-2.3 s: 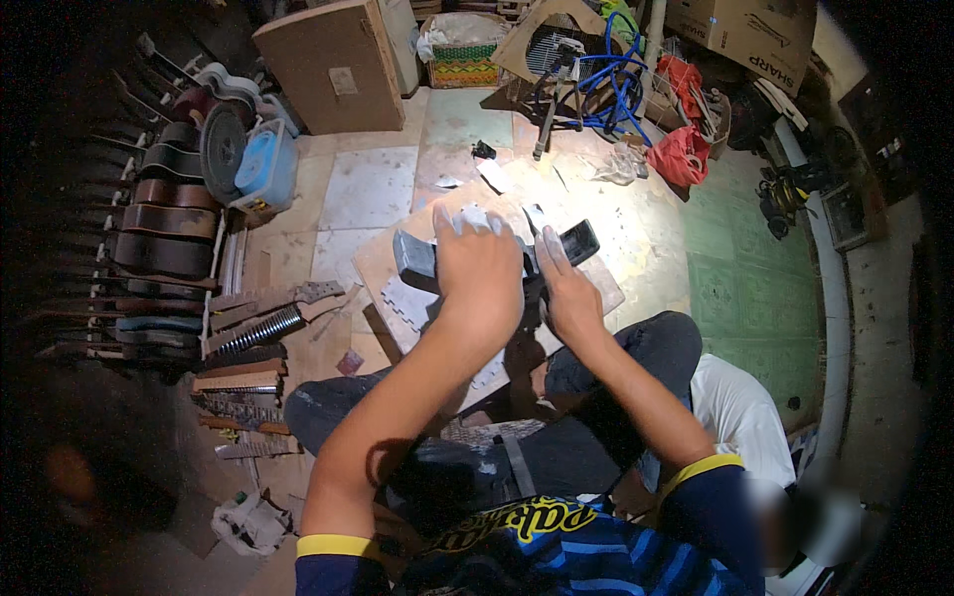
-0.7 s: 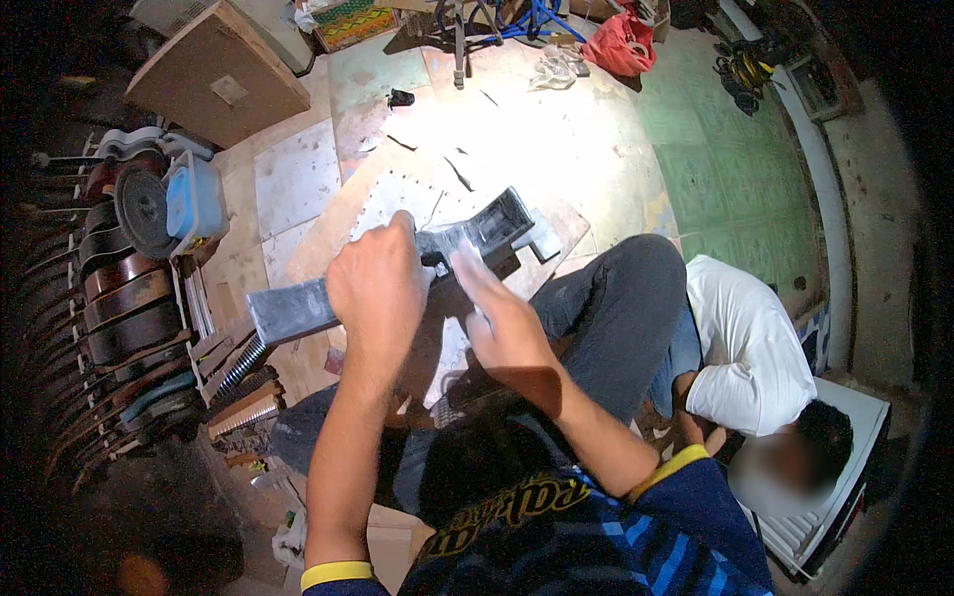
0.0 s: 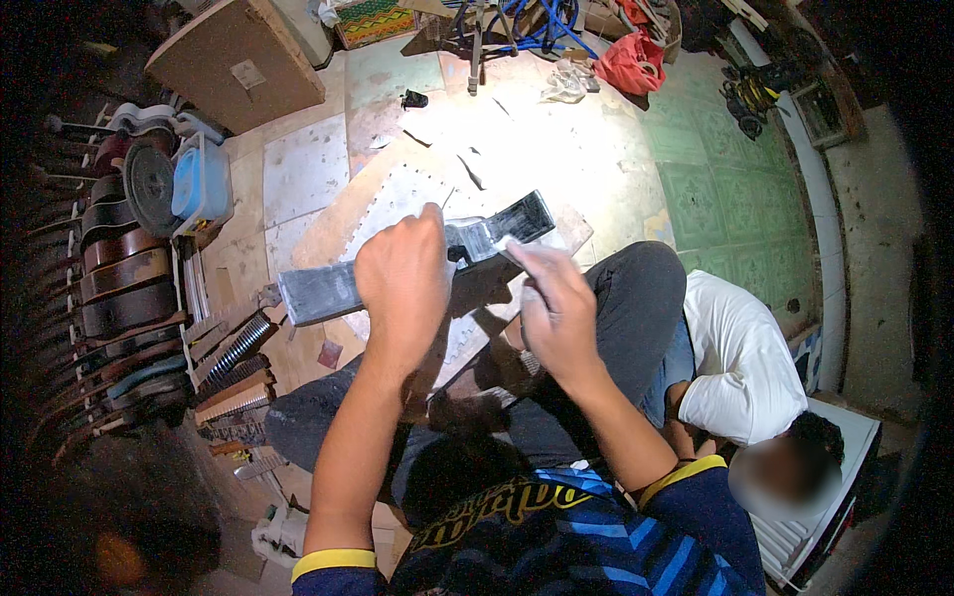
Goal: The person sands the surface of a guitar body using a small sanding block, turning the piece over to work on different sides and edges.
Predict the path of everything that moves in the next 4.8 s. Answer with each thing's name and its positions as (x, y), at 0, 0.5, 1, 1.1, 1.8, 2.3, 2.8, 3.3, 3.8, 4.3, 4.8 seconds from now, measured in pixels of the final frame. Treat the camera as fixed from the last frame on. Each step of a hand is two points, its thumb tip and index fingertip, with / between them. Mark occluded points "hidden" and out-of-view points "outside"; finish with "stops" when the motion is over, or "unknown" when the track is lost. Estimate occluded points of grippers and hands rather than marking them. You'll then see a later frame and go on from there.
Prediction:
dusty black guitar body: (444, 256) (452, 262) (452, 261) (449, 252) (447, 257) (450, 267) (451, 269) (447, 252) (462, 250) (433, 248) (421, 242)
small sandpaper sanding block: (510, 247) (479, 247) (478, 250) (474, 234) (470, 244) (461, 237) (464, 239) (515, 276) (521, 214) (496, 238) (461, 234)
left hand: (425, 245)/(422, 236) (429, 248)/(429, 239) (424, 249)/(426, 241) (429, 250)/(424, 239) (431, 252)/(420, 237) (425, 257)/(422, 255) (431, 260)/(423, 259) (420, 245)/(421, 239) (427, 240)/(430, 236) (407, 222)/(405, 222) (391, 215)/(391, 210)
right hand: (534, 294)/(517, 239) (498, 293)/(478, 232) (496, 291)/(475, 229) (492, 289)/(473, 225) (491, 289)/(471, 231) (476, 293)/(466, 227) (465, 301)/(461, 238) (531, 314)/(508, 263) (525, 265)/(507, 208) (498, 269)/(489, 226) (474, 282)/(459, 226)

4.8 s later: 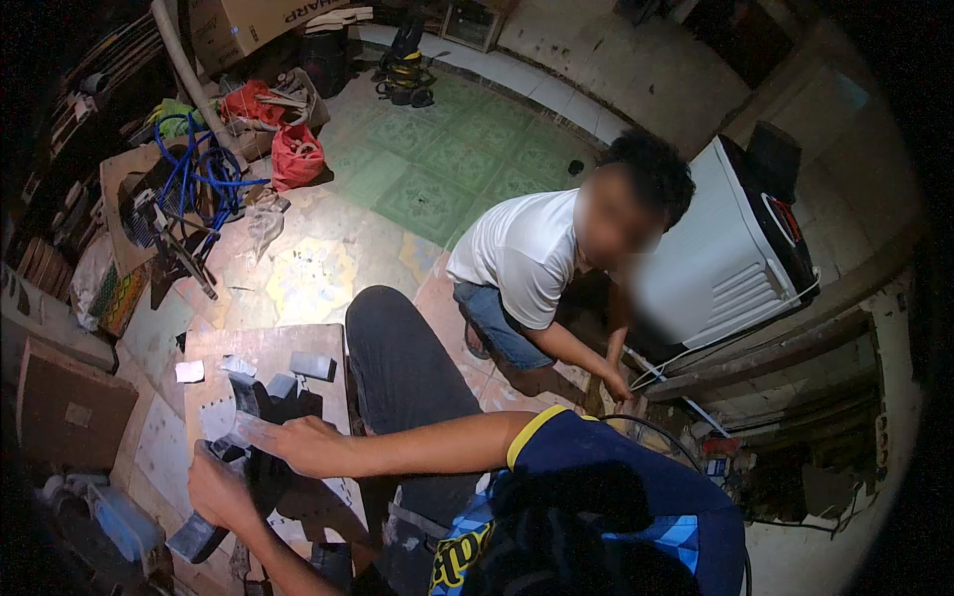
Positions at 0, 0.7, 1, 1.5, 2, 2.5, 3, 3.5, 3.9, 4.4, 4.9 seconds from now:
dusty black guitar body: (238, 456) (238, 461) (235, 464) (230, 479) (234, 466) (229, 457) (241, 450) (245, 471) (212, 501) (221, 520) (237, 455)
small sandpaper sanding block: (250, 429) (250, 430) (247, 432) (239, 447) (221, 425) (236, 418) (237, 406) (270, 390) (296, 496) (313, 487) (319, 501)
left hand: (208, 457)/(206, 454) (213, 463)/(207, 457) (213, 464)/(209, 461) (202, 479)/(186, 468) (207, 471)/(189, 457) (206, 462)/(197, 448) (222, 455)/(220, 453) (223, 481)/(221, 474) (280, 527)/(253, 523) (249, 564)/(258, 571) (280, 547)/(281, 552)
right hand: (290, 447)/(243, 427) (287, 451)/(248, 426) (284, 458)/(247, 431) (264, 474)/(240, 451) (246, 435)/(227, 419) (270, 438)/(243, 416) (273, 420)/(232, 407) (276, 403)/(250, 392) (289, 509)/(275, 486) (312, 485)/(311, 476) (321, 501)/(305, 495)

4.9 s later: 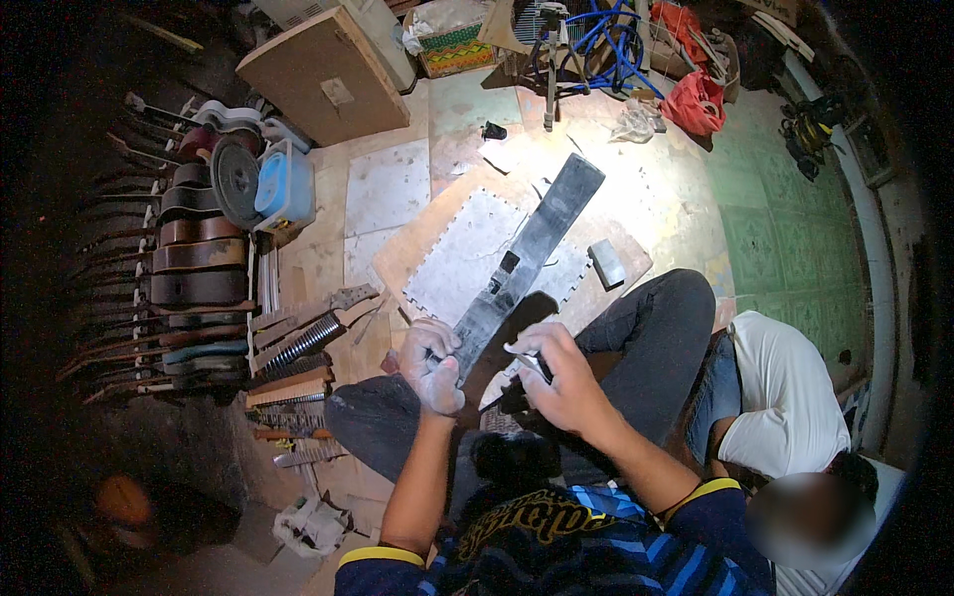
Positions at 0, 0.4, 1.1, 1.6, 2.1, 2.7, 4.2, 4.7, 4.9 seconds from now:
dusty black guitar body: (519, 261) (514, 280) (527, 274) (539, 268) (533, 271) (523, 282) (512, 266) (504, 268) (512, 271)
small sandpaper sanding block: (528, 362) (463, 385) (461, 371) (483, 350) (453, 341) (420, 369) (470, 338) (469, 332) (464, 326)
left hand: (458, 357)/(444, 356) (427, 375)/(421, 366) (421, 382)/(429, 348) (407, 345)/(437, 302) (402, 339)/(430, 294) (369, 352)/(403, 283) (412, 338)/(431, 351) (415, 339)/(435, 359) (431, 352)/(439, 351)
right hand: (528, 363)/(525, 346) (480, 404)/(463, 382) (480, 415)/(451, 379) (491, 402)/(454, 362) (479, 401)/(444, 361) (459, 401)/(418, 370) (498, 379)/(473, 347) (477, 395)/(467, 336) (470, 388)/(464, 325)

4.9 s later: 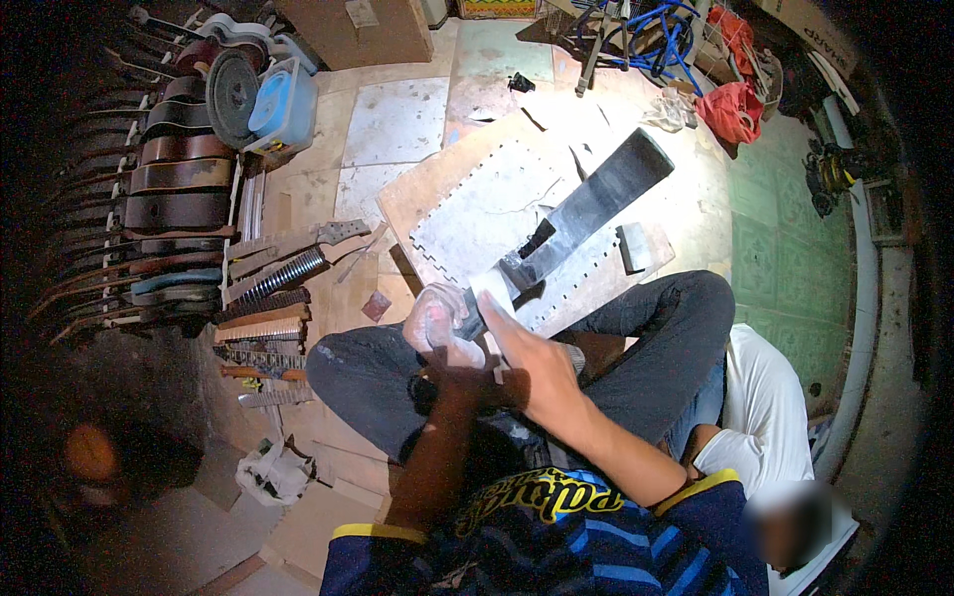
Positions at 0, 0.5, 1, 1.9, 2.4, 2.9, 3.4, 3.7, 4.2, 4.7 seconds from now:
dusty black guitar body: (552, 238) (552, 237) (552, 238) (556, 248) (555, 244) (571, 262) (586, 270) stops
small sandpaper sanding block: (490, 292) (492, 295) (496, 299) (482, 287) (560, 359) (587, 370) (553, 339) (541, 337) (522, 368) (521, 383)
left hand: (447, 317)/(451, 314) (421, 321)/(434, 304) (433, 338)/(463, 308) (421, 334)/(457, 331) (496, 315)/(477, 293) (513, 351)/(504, 321) (482, 354)/(490, 361) (465, 377)/(489, 369) (423, 380)/(482, 364) (409, 358)/(480, 340)
right hand: (488, 364)/(491, 291) (512, 345)/(487, 280) (518, 351)/(500, 288) (508, 332)/(495, 273) (575, 357)/(576, 348) (593, 347)/(587, 335) (549, 338)/(557, 334) (525, 334)/(536, 340) (512, 349)/(519, 360) (514, 358)/(524, 360)

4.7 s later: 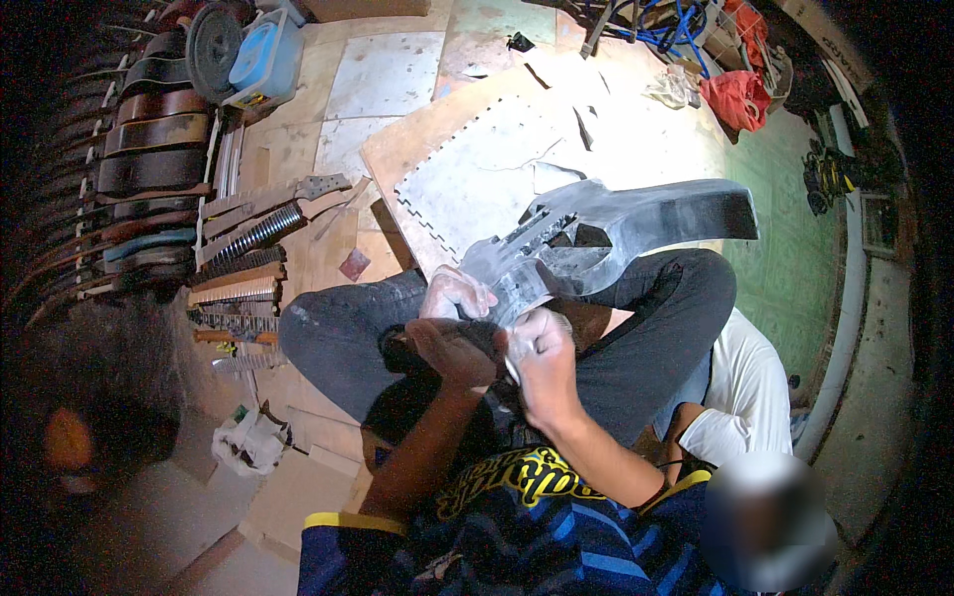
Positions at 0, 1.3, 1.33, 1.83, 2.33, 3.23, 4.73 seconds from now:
small sandpaper sanding block: (513, 355) (514, 338) (515, 350) (509, 330) (486, 313) (507, 334) (497, 289)
left hand: (396, 328)/(473, 308) (402, 329)/(451, 269) (399, 329)/(450, 268) (396, 329)/(450, 261) (390, 322)/(448, 254) (384, 316)/(450, 235) (435, 314)/(440, 277)
right hand: (506, 327)/(517, 330) (493, 336)/(506, 341) (493, 341)/(505, 347) (490, 320)/(506, 323) (481, 309)/(494, 316) (488, 324)/(499, 323) (509, 339)/(499, 289)

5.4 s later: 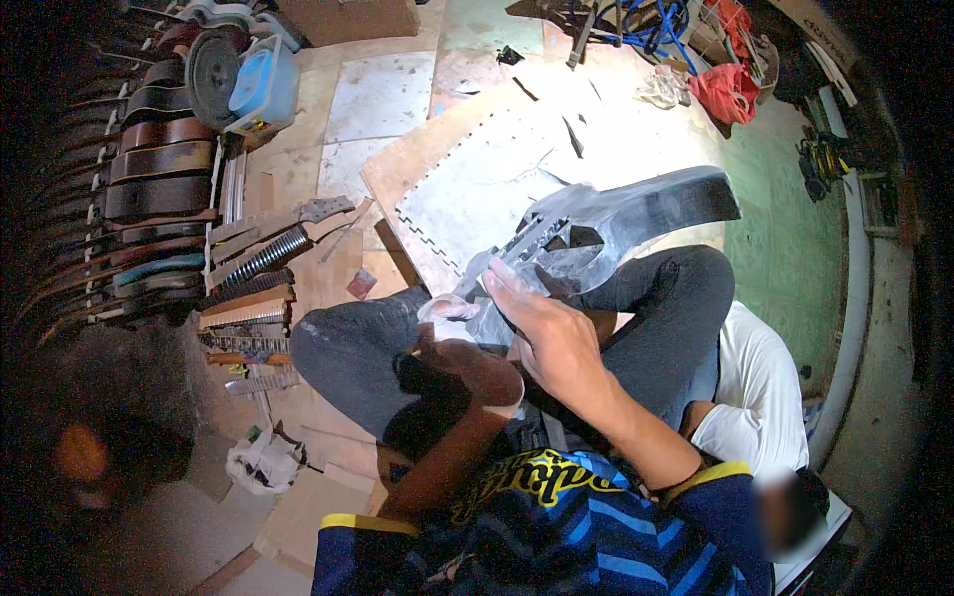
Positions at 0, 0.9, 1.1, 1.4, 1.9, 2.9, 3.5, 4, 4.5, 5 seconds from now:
dusty black guitar body: (581, 238) (587, 259) (589, 254) (587, 247) (578, 239) (553, 214) (559, 222) (552, 203) stops
small sandpaper sanding block: (504, 279) (502, 344) (491, 341) (499, 307) (487, 315) (457, 309) (476, 301) (482, 278) (473, 268) (473, 261)
left hand: (441, 333)/(455, 301) (431, 342)/(452, 280) (431, 345)/(451, 277) (422, 348)/(441, 271) (379, 351)/(409, 256) (354, 273)/(399, 214) (360, 280)/(409, 229) (379, 261)/(421, 261) (366, 278)/(424, 263) (373, 274)/(430, 258)
right hand: (527, 331)/(497, 287) (529, 346)/(486, 326) (514, 377)/(476, 350) (513, 341)/(495, 294) (506, 359)/(481, 313) (465, 349)/(442, 303) (495, 347)/(472, 289) (505, 326)/(478, 275) (500, 320)/(466, 269) (499, 318)/(467, 263)

